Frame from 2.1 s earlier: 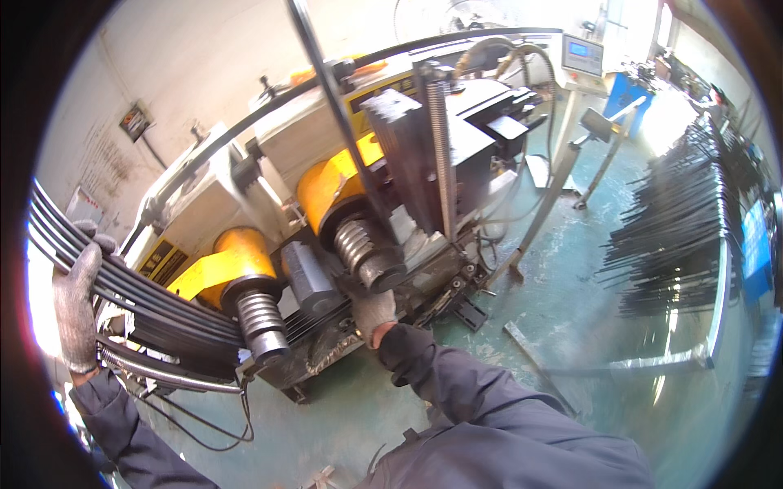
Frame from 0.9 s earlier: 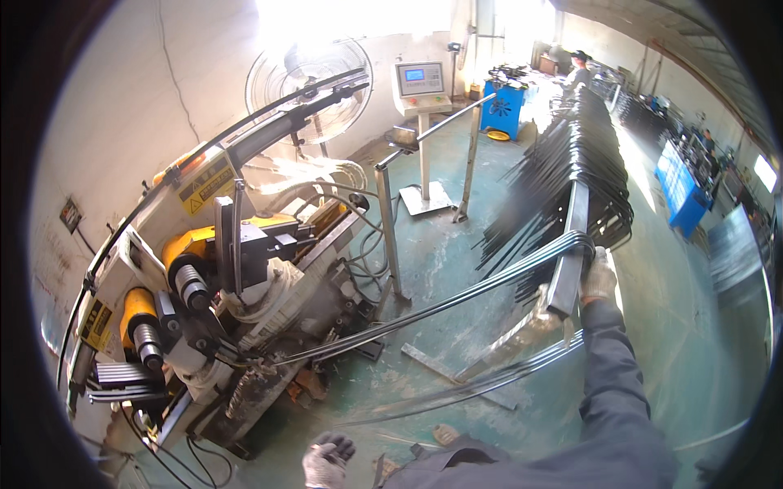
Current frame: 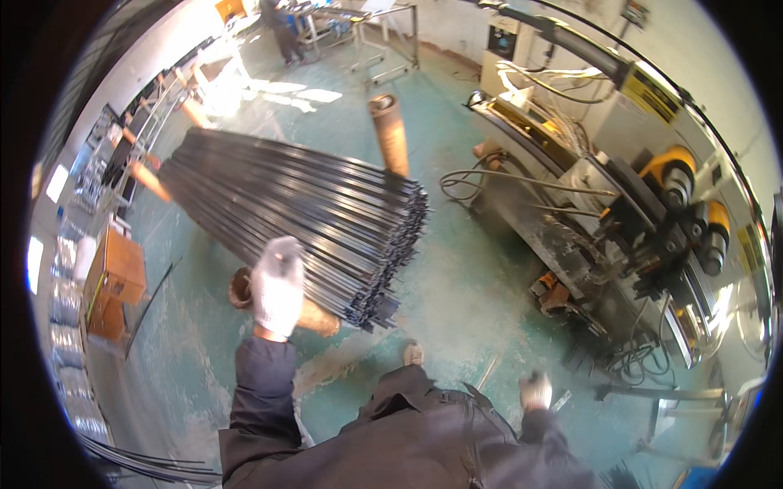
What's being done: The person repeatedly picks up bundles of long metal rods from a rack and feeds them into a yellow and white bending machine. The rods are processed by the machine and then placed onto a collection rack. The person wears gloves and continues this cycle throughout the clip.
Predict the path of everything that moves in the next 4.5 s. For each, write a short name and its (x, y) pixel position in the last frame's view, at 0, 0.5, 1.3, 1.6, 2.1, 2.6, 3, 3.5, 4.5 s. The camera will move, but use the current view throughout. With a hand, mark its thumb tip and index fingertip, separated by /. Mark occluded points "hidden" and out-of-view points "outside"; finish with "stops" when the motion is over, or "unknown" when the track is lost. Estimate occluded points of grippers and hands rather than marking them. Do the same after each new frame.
bundle of black metal rods: hidden hidden (288, 193) (287, 193) (307, 204) (384, 278) (521, 278) (622, 214) (654, 243)
left hand: (295, 259)/(296, 246) (256, 264)/(256, 257) (252, 263)/(251, 255) (250, 263)/(248, 254) (321, 262)/(318, 257) (346, 238)/(352, 240) (390, 147)/(400, 149) (541, 84)/(543, 88) (541, 100)/(550, 108)
right hand: (521, 382)/(532, 374) (380, 241)/(391, 211) (373, 231)/(379, 224) (360, 233)/(375, 225) (403, 265)/(420, 261) (551, 386)/(559, 388) (647, 389)/(652, 388) (670, 316)/(667, 312) (660, 268)/(664, 269)

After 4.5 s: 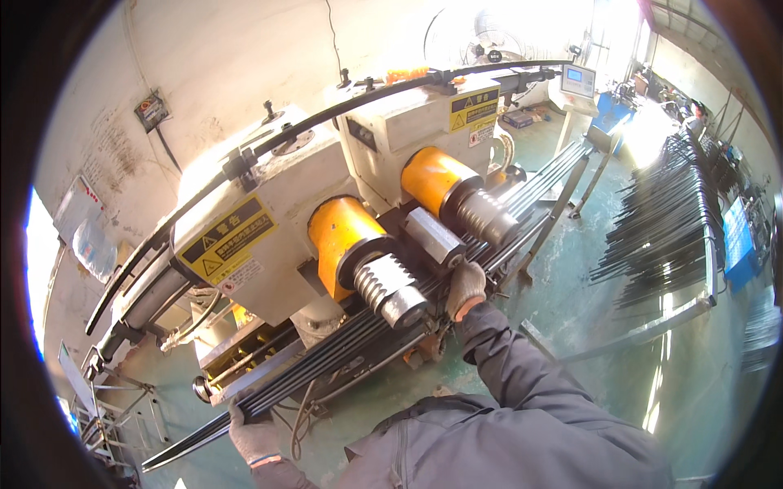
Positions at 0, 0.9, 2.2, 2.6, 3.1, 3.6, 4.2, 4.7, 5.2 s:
bundle of black metal rods: (428, 293) (421, 303) (321, 361) (315, 367) (378, 335) (428, 355) (394, 343) (425, 287) (403, 288)
left hand: (227, 404)/(236, 392) (237, 397)/(244, 386) (160, 452)/(161, 443) (164, 454)/(159, 444) (160, 455)/(158, 444) (217, 468)/(223, 455) (256, 424)/(264, 409) (231, 418)/(240, 403) (187, 404)/(202, 391)
right hand: (450, 271)/(451, 262) (481, 300)/(476, 307) (494, 375)/(498, 380) (479, 369)/(480, 378) (475, 393)/(480, 400) (469, 360)/(474, 365) (476, 352)/(478, 357) (470, 282)/(464, 277) (459, 245)/(444, 252)

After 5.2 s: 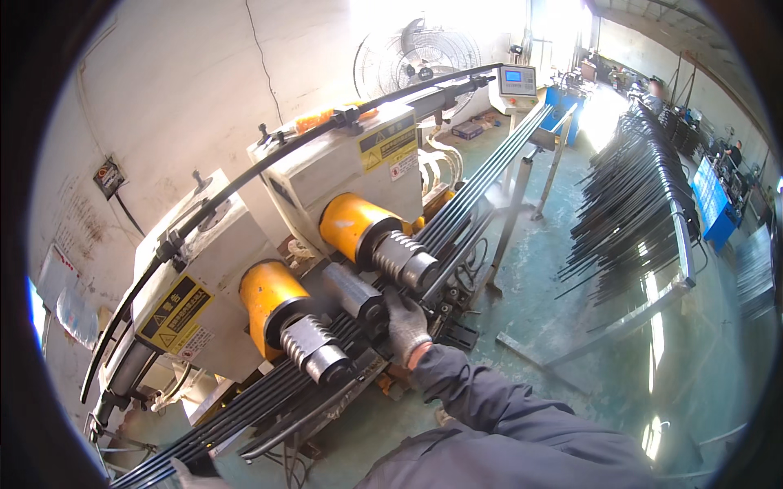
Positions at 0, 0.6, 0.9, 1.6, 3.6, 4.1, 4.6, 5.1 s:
bundle of black metal rods: (357, 330) (332, 340) (329, 341) (324, 337) (329, 229) (317, 256) (351, 291) (586, 342)
left hand: (172, 459)/(183, 448) (104, 354)/(115, 344) (128, 279)/(124, 266) (157, 238)/(150, 219) unknown
right hand: (390, 287)/(380, 294) (370, 282)/(366, 276) (367, 285)/(364, 280) (368, 284)/(365, 280) (358, 299)/(353, 285) (356, 318)/(344, 303) (377, 314)/(372, 312) (654, 321)/(652, 322)

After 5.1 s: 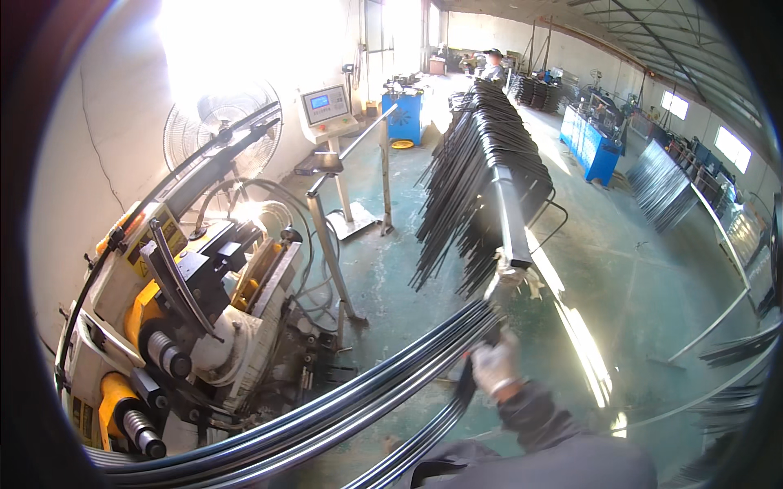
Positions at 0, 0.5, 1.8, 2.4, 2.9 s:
bundle of black metal rods: (453, 348) (503, 200) hidden hidden hidden
left hand: (259, 482)/(267, 474) (396, 449)/(388, 440) unknown
right hand: (472, 332)/(471, 334) (531, 208)/(532, 204) outside outside unknown

